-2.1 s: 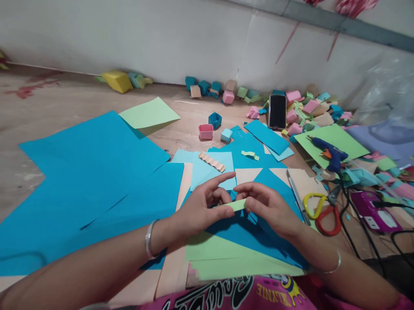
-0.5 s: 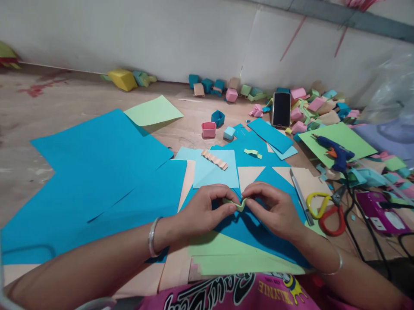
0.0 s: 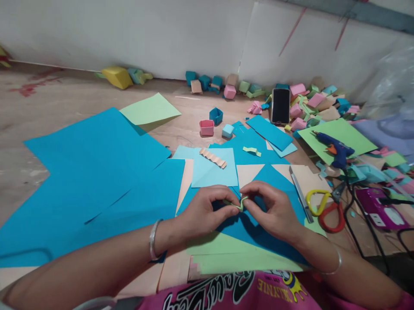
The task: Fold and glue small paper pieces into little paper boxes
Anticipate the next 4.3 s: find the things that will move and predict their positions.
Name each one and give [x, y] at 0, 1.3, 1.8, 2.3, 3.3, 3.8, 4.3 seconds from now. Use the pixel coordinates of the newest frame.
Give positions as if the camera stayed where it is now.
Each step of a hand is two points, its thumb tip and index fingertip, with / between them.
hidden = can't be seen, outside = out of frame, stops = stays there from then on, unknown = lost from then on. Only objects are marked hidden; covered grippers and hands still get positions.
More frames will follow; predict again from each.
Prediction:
small light green paper strip: [241, 205] [238, 195] [237, 197] [236, 198] [234, 182] [233, 198] [233, 199]
left hand: [241, 209]/[240, 213] [238, 199]/[237, 200] [237, 200]/[240, 202] [237, 201]/[238, 203] [233, 186]/[227, 188] [240, 200]/[235, 193] [239, 202]/[232, 188]
right hand: [246, 201]/[242, 195] [256, 210]/[255, 184] [259, 215]/[251, 190] [260, 214]/[248, 192] [258, 181]/[253, 179] [246, 198]/[242, 197] [243, 208]/[239, 202]

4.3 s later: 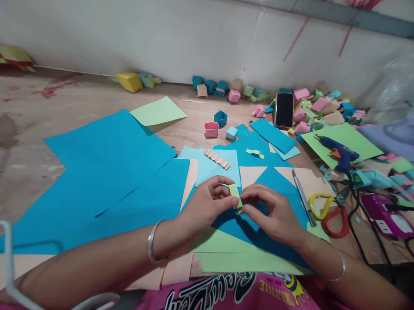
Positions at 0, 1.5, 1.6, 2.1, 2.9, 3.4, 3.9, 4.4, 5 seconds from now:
small light green paper strip: [236, 198] [243, 209] [243, 208] [240, 206] [239, 213] [240, 217] [244, 218] [239, 210] [240, 190]
left hand: [242, 202]/[235, 187] [241, 216]/[245, 193] [240, 216]/[244, 193] [237, 213]/[242, 191] [236, 214]/[245, 194] [236, 217]/[248, 203] [246, 224]/[248, 219] [242, 213]/[241, 215] [236, 196]/[234, 184]
right hand: [245, 208]/[242, 201] [251, 203]/[245, 202] [250, 206]/[245, 207] [251, 210]/[239, 201] [249, 216]/[239, 211] [248, 219]/[251, 226] [249, 216]/[256, 223] [246, 205]/[248, 212] [367, 166]/[362, 159]

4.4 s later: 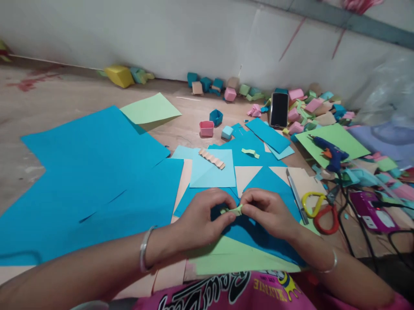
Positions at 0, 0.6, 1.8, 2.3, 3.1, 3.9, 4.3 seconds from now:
small light green paper strip: [234, 211] [235, 191] [223, 183] [221, 180] [226, 182] [225, 185] [225, 187]
blue hot glue gun: [330, 152] [330, 152] [342, 195] [277, 206] [274, 213] [264, 216] [263, 223]
left hand: [236, 214]/[235, 216] [231, 196]/[229, 185] [228, 194]/[220, 190] [224, 190]/[220, 186] [226, 192]/[225, 186] [224, 193]/[227, 189] [224, 194]/[230, 192]
right hand: [241, 206]/[243, 213] [355, 165]/[351, 159] [312, 217]/[305, 209] [288, 231]/[271, 224] [282, 232]/[268, 230] [276, 232]/[261, 218] [272, 242]/[258, 222]

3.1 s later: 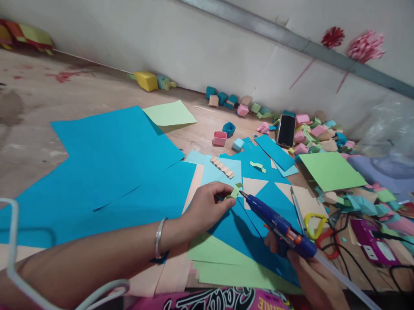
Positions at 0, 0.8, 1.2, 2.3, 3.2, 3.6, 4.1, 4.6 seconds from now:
blue hot glue gun: [281, 227] [272, 229] [270, 236] [281, 240] [277, 241] stops
left hand: [236, 201]/[235, 195] [234, 201]/[236, 198] [234, 202]/[239, 201] stops
right hand: [289, 248]/[274, 245] [284, 246]/[267, 232] [280, 257]/[263, 235] [289, 260]/[266, 249] [285, 270]/[270, 248] [284, 269]/[270, 250] [279, 264]/[273, 254] [279, 266]/[271, 261]

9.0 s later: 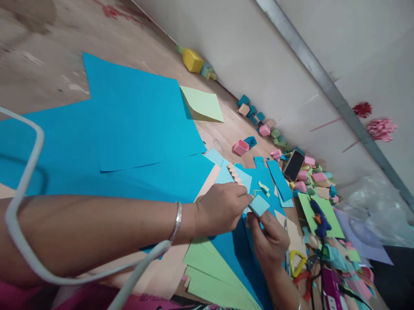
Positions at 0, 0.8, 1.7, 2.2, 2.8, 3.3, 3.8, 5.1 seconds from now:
small light green paper strip: [250, 199] [251, 199] [252, 197] [249, 199] [252, 204] [253, 199] [249, 183] [216, 170]
blue hot glue gun: [320, 219] [320, 219] [320, 219] [320, 219] [320, 219] [320, 219] [320, 219] [277, 169]
small light blue paper box: [259, 206] [257, 209] [265, 200] [261, 198] [266, 202] [269, 203] [276, 201] [236, 171]
left hand: [245, 206]/[246, 206] [240, 215]/[242, 214] [235, 214]/[254, 198] [251, 219]/[261, 197] [252, 224]/[269, 210] [260, 203]/[254, 198] [260, 200]/[254, 184] [224, 174]/[226, 163]
right hand: [252, 216]/[247, 214] [248, 217]/[246, 213] [257, 210]/[256, 221] [253, 210]/[249, 209] [255, 213]/[248, 212] [255, 215]/[250, 207] [291, 215]/[282, 203] [260, 185]/[265, 184]

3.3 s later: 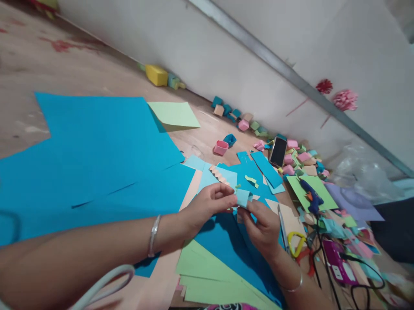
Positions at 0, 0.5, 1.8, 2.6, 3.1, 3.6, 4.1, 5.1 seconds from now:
small light green paper strip: [234, 196] [229, 181] [193, 178] [211, 177] [207, 170] [204, 163] [209, 172] [203, 160]
blue hot glue gun: [312, 196] [312, 196] [256, 162] [265, 175] [276, 187] [271, 203] [267, 207] [260, 198]
small light blue paper box: [242, 198] [237, 192] [201, 175] [218, 174] [221, 166] [217, 164] [220, 171] [216, 163]
peach zigzag-folded paper strip: [219, 176] [219, 176] [219, 176] [232, 179] [224, 184] [219, 167] stops
left hand: [240, 199]/[237, 195] [240, 196]/[237, 181] [200, 180]/[203, 168] [239, 186]/[227, 176] [246, 179]/[233, 168] [229, 171]/[226, 155] [230, 175]/[231, 163] [233, 171]/[226, 154]
right hand: [242, 210]/[236, 204] [271, 203]/[262, 193] [242, 181]/[247, 179] [243, 195]/[244, 193] [263, 199]/[257, 189] [255, 207]/[259, 207] [253, 206]/[260, 216] [251, 201]/[257, 210]

